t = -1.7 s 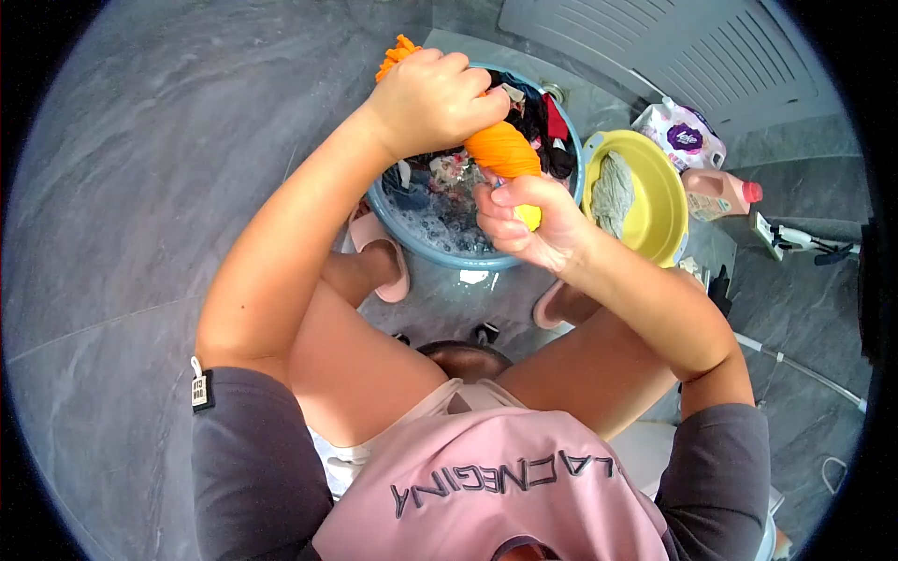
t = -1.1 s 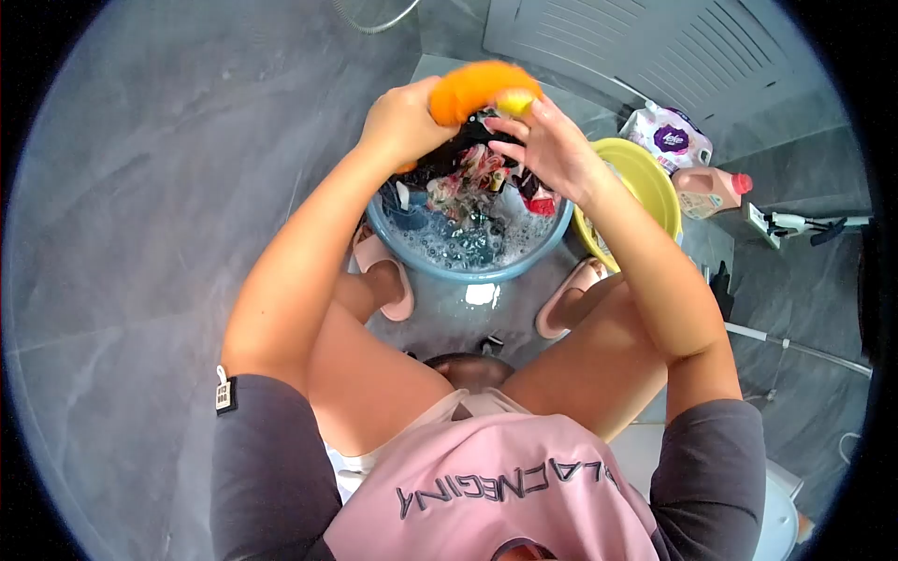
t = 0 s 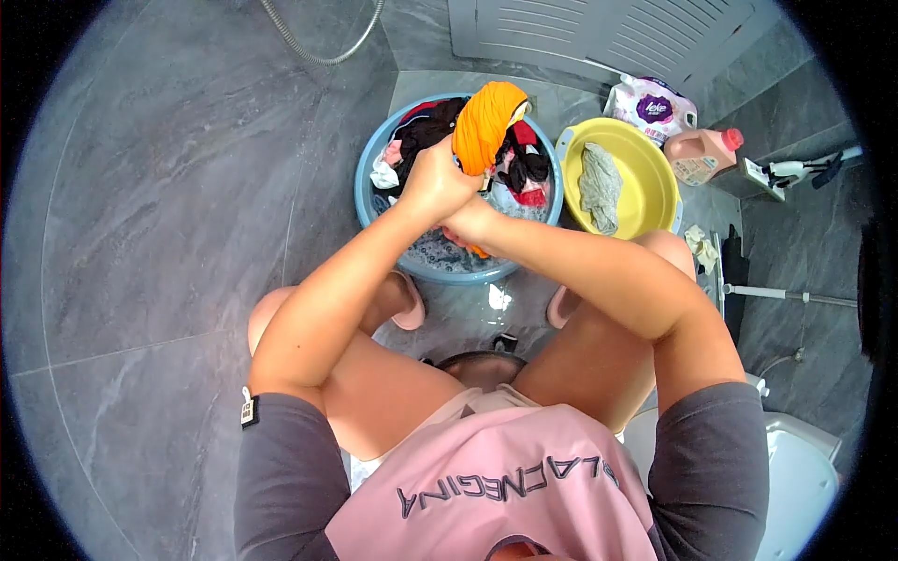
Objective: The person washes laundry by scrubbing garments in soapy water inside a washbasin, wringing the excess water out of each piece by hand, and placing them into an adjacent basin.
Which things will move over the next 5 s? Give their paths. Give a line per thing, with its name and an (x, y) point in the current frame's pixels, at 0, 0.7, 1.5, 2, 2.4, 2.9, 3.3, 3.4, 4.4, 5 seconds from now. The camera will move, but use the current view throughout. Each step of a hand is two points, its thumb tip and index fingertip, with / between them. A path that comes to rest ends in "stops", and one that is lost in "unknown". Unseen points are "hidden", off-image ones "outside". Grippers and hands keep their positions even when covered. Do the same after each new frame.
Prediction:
orange garment: (480, 137) (395, 134) (489, 155) (625, 172) (589, 178) (590, 193) stops
pink floral garment: (458, 178) (458, 178) (458, 178) (458, 178) (457, 187) (456, 212) (458, 227) (457, 222) (486, 179) (466, 213)
left hand: (483, 169)/(479, 139) (433, 121)/(425, 124) (494, 192)/(483, 148) (612, 171)/(616, 150) (530, 204)/(536, 175) (473, 244)/(472, 242) (449, 216)/(440, 212) (444, 208)/(432, 205) (435, 161)/(438, 176) (462, 226)/(457, 218)
right hand: (421, 211)/(434, 218) (453, 119)/(442, 150) (488, 124)/(488, 122) (666, 159)/(660, 156) (596, 193)/(605, 186) (482, 210)/(473, 177) (453, 211)/(461, 216) (449, 189)/(452, 196) (509, 116)/(519, 130) (480, 237)/(476, 227)

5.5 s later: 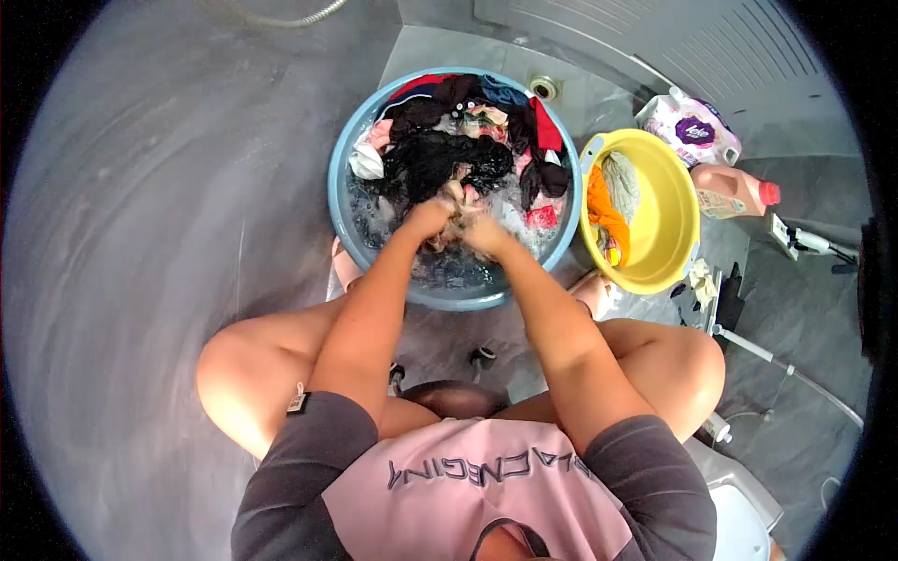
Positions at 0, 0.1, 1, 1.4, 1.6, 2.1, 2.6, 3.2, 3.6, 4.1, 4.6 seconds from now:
pink floral garment: (456, 217) (457, 229) (461, 346) (448, 249) (454, 213) (449, 219) (447, 243) (494, 350) (462, 315) (455, 291) (445, 252)
left hand: (452, 206)/(451, 211) (453, 187)/(455, 204) (452, 142)/(482, 148) (426, 201)/(416, 199) (435, 212)/(420, 211) (458, 222)/(443, 213) (444, 186)/(433, 190) (430, 181)/(429, 158) (408, 226)/(405, 191) (428, 255)/(408, 206) (419, 238)/(416, 220)
right hand: (455, 227)/(453, 199) (450, 204)/(448, 194) (456, 201)/(496, 171) (459, 209)/(469, 206) (454, 246)/(457, 227) (452, 241)/(446, 217) (460, 213)/(458, 209) (587, 194)/(575, 165) (548, 227)/(535, 207) (499, 250)/(503, 230) (464, 259)/(469, 244)

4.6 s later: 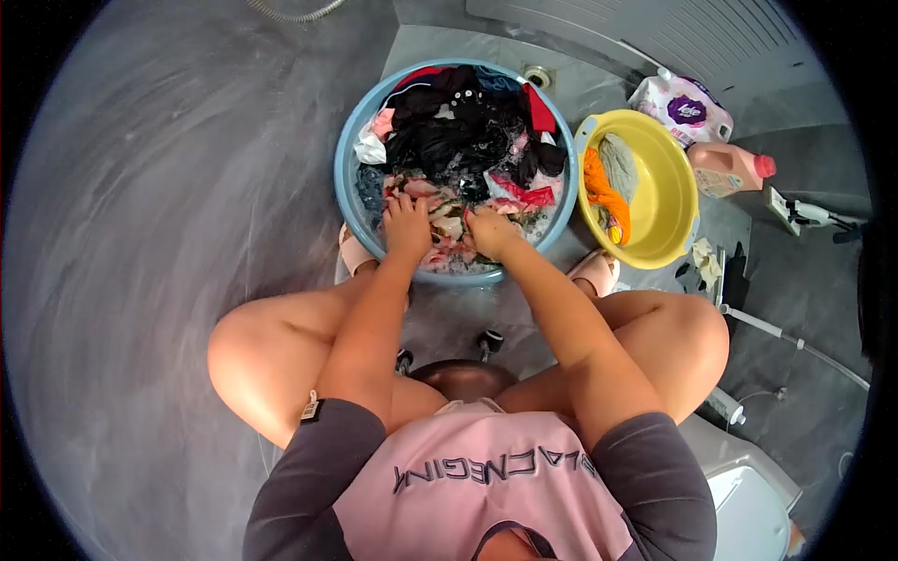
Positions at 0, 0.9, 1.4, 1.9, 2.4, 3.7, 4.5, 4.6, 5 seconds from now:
pink floral garment: (446, 224) (440, 215) (449, 207) (459, 204) (452, 218) (450, 224) (497, 101) (514, 92) (456, 111)
left hand: (422, 219)/(419, 202) (428, 213)/(429, 196) (403, 141)/(403, 131) (411, 159)/(401, 144) (434, 221)/(427, 202) (403, 204)/(405, 186) (490, 188)/(481, 154) (459, 174)/(462, 144) (417, 105)/(413, 63)
right hand: (467, 237)/(471, 223) (464, 222)/(464, 217) (511, 160)/(485, 153) (498, 162)/(516, 160) (479, 215)/(487, 216) (476, 183)/(484, 176) (583, 115)/(563, 25) (611, 70)/(592, 15) (520, 154)/(545, 84)

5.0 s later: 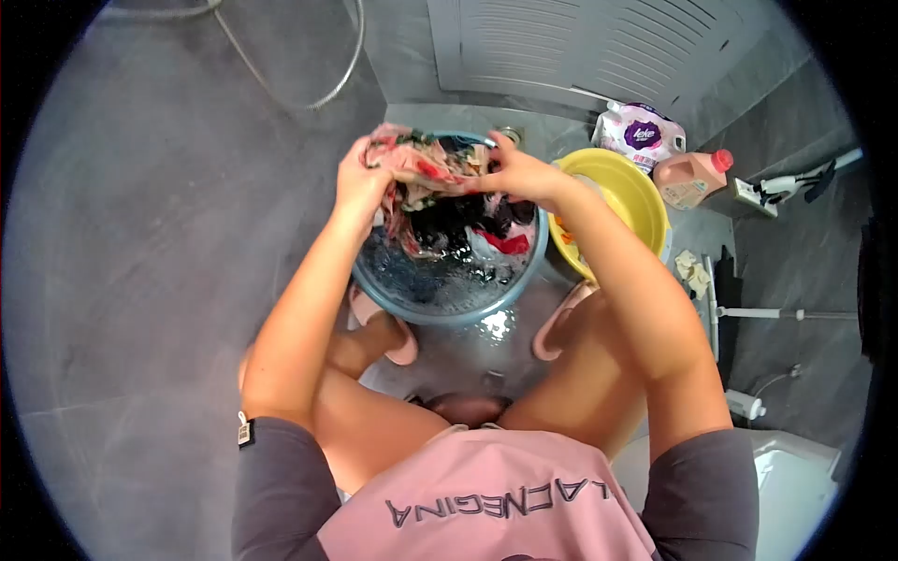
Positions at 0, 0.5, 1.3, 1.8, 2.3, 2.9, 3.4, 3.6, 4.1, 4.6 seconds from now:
pink floral garment: (424, 168) (425, 172) (407, 222) (420, 263) (420, 182) (415, 173) (446, 150) (445, 173) (421, 154) (425, 136)
left hand: (396, 167)/(392, 138) (422, 181)/(405, 119) (415, 175)/(405, 133) (401, 186)/(400, 188) (414, 179)/(382, 119) (455, 211)/(448, 172) (417, 181)/(407, 159) (425, 178)/(413, 142) (417, 171)/(396, 132) (401, 192)/(418, 199)
right hand: (469, 190)/(488, 138) (400, 211)/(392, 172) (377, 222)/(366, 188) (378, 237)/(380, 222) (400, 180)/(401, 154) (380, 200)/(381, 170) (482, 104)/(453, 106) (454, 164)/(433, 175) (433, 122)/(400, 132) (456, 95)/(426, 94)

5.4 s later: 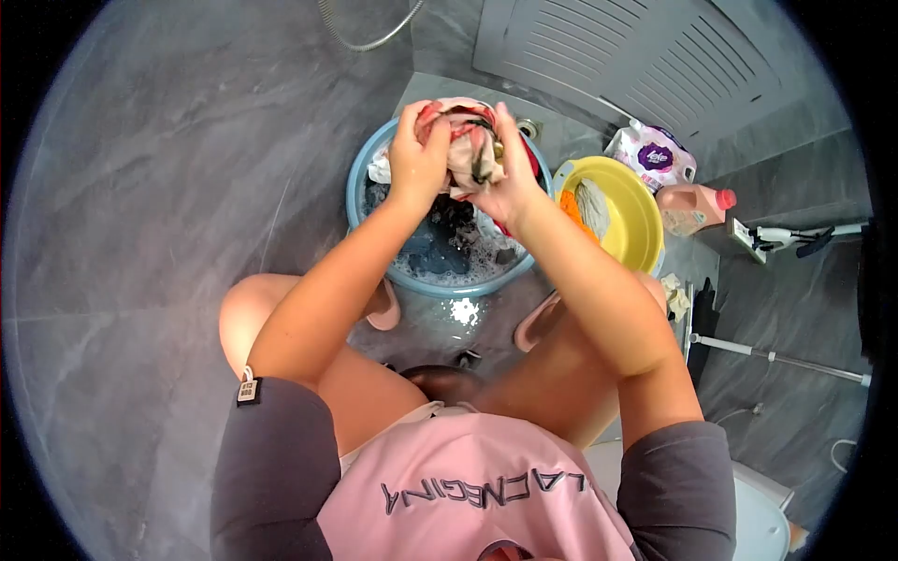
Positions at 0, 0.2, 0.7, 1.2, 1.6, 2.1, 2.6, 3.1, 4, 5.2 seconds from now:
pink floral garment: (466, 144) (473, 151) (481, 180) (450, 164) (472, 176) (470, 170) (468, 167) (486, 135) (418, 153) (439, 165)
left hand: (442, 118)/(435, 104) (456, 131)/(449, 112) (494, 218)/(499, 176) (467, 160)/(458, 152) (486, 163)/(486, 156) (485, 157)/(469, 164) (482, 151)/(469, 161) (496, 167)/(487, 124) (390, 117)/(403, 132) (406, 150)/(428, 155)
right hand: (501, 106)/(451, 111) (495, 114)/(463, 119) (457, 142)/(434, 144) (460, 137)/(443, 142) (472, 125)/(436, 124) (452, 131)/(415, 135) (459, 133)/(420, 137) (497, 111)/(471, 107) (443, 127)/(446, 134) (423, 173)/(449, 153)

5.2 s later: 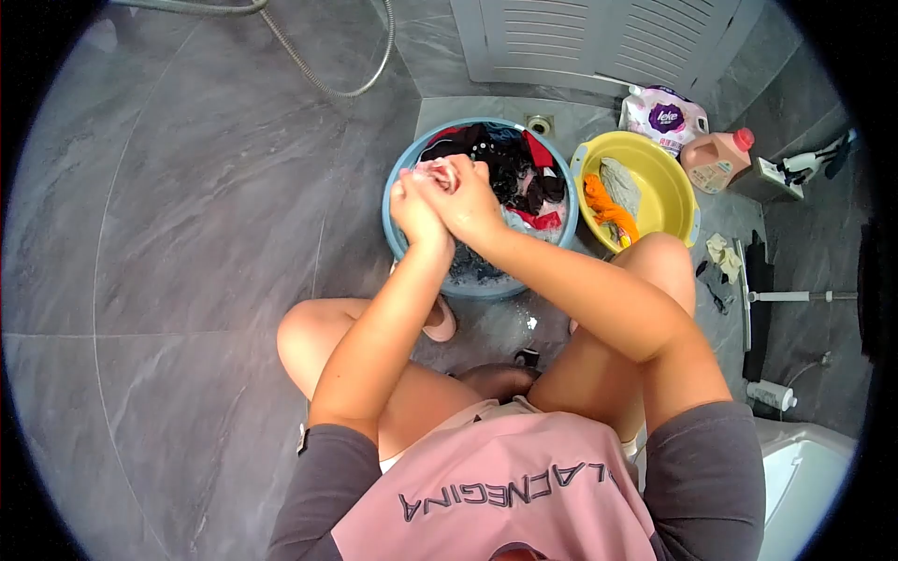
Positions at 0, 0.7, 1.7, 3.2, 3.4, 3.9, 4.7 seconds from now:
pink floral garment: (436, 177) (438, 191) (601, 156) (573, 164) stops
black garment: (508, 180) (508, 180) (508, 180) (463, 195) (460, 193) (436, 178) (414, 150)
left hand: (404, 171)/(424, 171) (430, 168)/(448, 172) (446, 171)/(446, 172) (441, 235)/(434, 234) (425, 208)/(424, 203) (390, 128)/(385, 127) (340, 114)/(339, 113)
right hand: (416, 186)/(440, 164) (440, 184)/(452, 184) (632, 130)/(631, 126) (510, 156)/(520, 164) (516, 123)/(522, 128) (506, 130)/(512, 139) (501, 77)/(491, 78)

